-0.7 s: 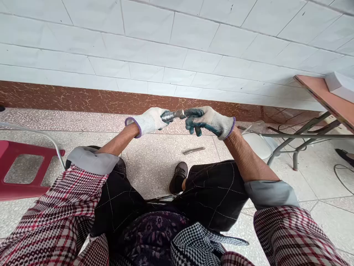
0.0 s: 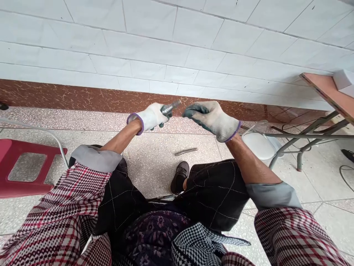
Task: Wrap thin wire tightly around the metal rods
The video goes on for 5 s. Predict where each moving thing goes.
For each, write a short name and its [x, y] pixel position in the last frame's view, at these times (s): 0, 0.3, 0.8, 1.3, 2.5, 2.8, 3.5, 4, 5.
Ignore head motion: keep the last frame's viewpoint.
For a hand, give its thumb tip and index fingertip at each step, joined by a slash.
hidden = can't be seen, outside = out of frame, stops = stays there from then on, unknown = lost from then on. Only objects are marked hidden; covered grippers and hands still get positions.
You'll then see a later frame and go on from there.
metal rod with thick wire coil: hidden [147, 110] [153, 108] [160, 114] [163, 124] [163, 120] [161, 120] [160, 120] [119, 90]
thin wire: [180, 102] [178, 102] [176, 105] [176, 107] [183, 114] [182, 109] [183, 104] [185, 101] [188, 95]
right hand: [184, 116]/[182, 119] [189, 115]/[184, 120] [183, 118]/[180, 108] [177, 114]/[177, 117] [178, 119]/[181, 125] [182, 109]/[183, 118] [189, 98]/[183, 113] [175, 113]/[180, 115] unknown

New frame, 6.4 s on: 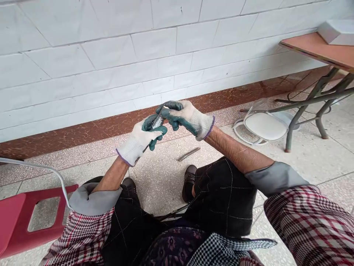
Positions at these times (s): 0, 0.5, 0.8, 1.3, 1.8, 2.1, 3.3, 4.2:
metal rod with thick wire coil: [148, 134] [137, 131] [121, 127] [140, 137] [138, 142] [146, 144] [147, 139] [140, 138]
thin wire: [158, 120] [162, 120] [146, 143] [154, 118] [156, 132] [165, 135] [162, 133] [156, 135]
left hand: [167, 133]/[163, 121] [148, 123]/[146, 111] [132, 112]/[126, 105] [153, 128]/[154, 121] [155, 143]/[156, 134] [159, 145]/[158, 144] [155, 139]/[156, 138] [150, 138]/[152, 137]
right hand: [158, 113]/[157, 114] [182, 133]/[179, 131] [172, 160]/[166, 154] [159, 126]/[157, 129] [164, 140]/[163, 142] [170, 130]/[166, 132] [164, 139]/[161, 142] [163, 143]/[162, 142]

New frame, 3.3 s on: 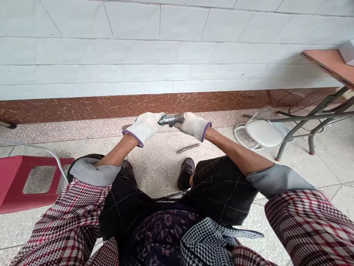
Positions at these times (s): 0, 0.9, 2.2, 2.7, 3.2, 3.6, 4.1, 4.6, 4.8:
metal rod with thick wire coil: [154, 123] [146, 121] [146, 121] [148, 119] [153, 117] [155, 124] [151, 123] [147, 122] [155, 120]
metal rod with small wire coil: [188, 148] [188, 148] [188, 148] [186, 152] [188, 151] [188, 150] [175, 150] [163, 157] [167, 160]
thin wire: [171, 119] [164, 120] [165, 119] [165, 118] [167, 112] [172, 122] [170, 123] [166, 122] [169, 115]
left hand: [162, 123]/[163, 123] [156, 122]/[158, 122] [156, 120]/[157, 120] [156, 119]/[157, 118] [161, 117]/[162, 116] [162, 124]/[163, 123] [159, 125]/[161, 125] [157, 123]/[159, 123] [165, 122]/[166, 122]
right hand: [172, 125]/[168, 127] [171, 128]/[169, 128] [169, 129]/[167, 129] [169, 131]/[167, 134] [176, 119]/[172, 122] [180, 112]/[175, 114] [177, 115]/[173, 119] [173, 118]/[171, 121] [177, 114]/[174, 117]

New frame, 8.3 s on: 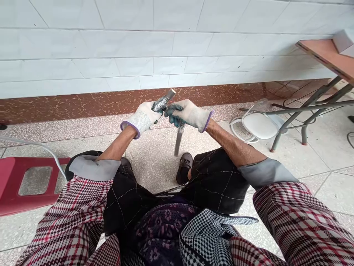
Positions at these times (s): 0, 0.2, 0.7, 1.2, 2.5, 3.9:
metal rod with thick wire coil: [151, 112] [148, 108] [147, 122] [149, 115] [121, 98] [139, 100]
metal rod with small wire coil: [179, 137] [164, 139] hidden hidden [201, 138] [211, 109]
thin wire: [164, 106] [158, 104] [166, 124] [162, 109] [150, 99] [176, 89]
left hand: [160, 115]/[162, 114] [157, 109]/[160, 104] [152, 125]/[156, 127] [160, 116]/[161, 114] [123, 77]/[126, 80] [153, 97]/[151, 89]
right hand: [168, 116]/[166, 118] [166, 124]/[163, 126] [176, 113]/[175, 116] [164, 123]/[165, 126] [176, 120]/[177, 117] [203, 98]/[204, 96]

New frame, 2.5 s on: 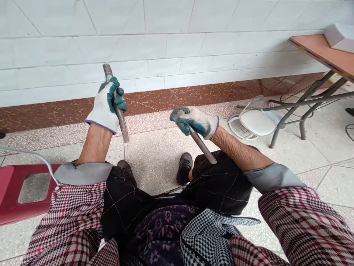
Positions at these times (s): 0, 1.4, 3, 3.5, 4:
metal rod with thick wire coil: [116, 102] [134, 103] [144, 110] [147, 119] hidden
metal rod with small wire coil: [197, 138] [206, 109] [192, 118] [180, 116] hidden
thin wire: [145, 102] [171, 91] [166, 99] [163, 118] hidden
left hand: [118, 82]/[121, 84] [149, 99]/[146, 91] [157, 106]/[157, 107] [157, 122]/[157, 123] unknown
right hand: [171, 121]/[173, 119] [197, 98]/[198, 96] [178, 104]/[179, 101] [159, 112]/[163, 110] unknown

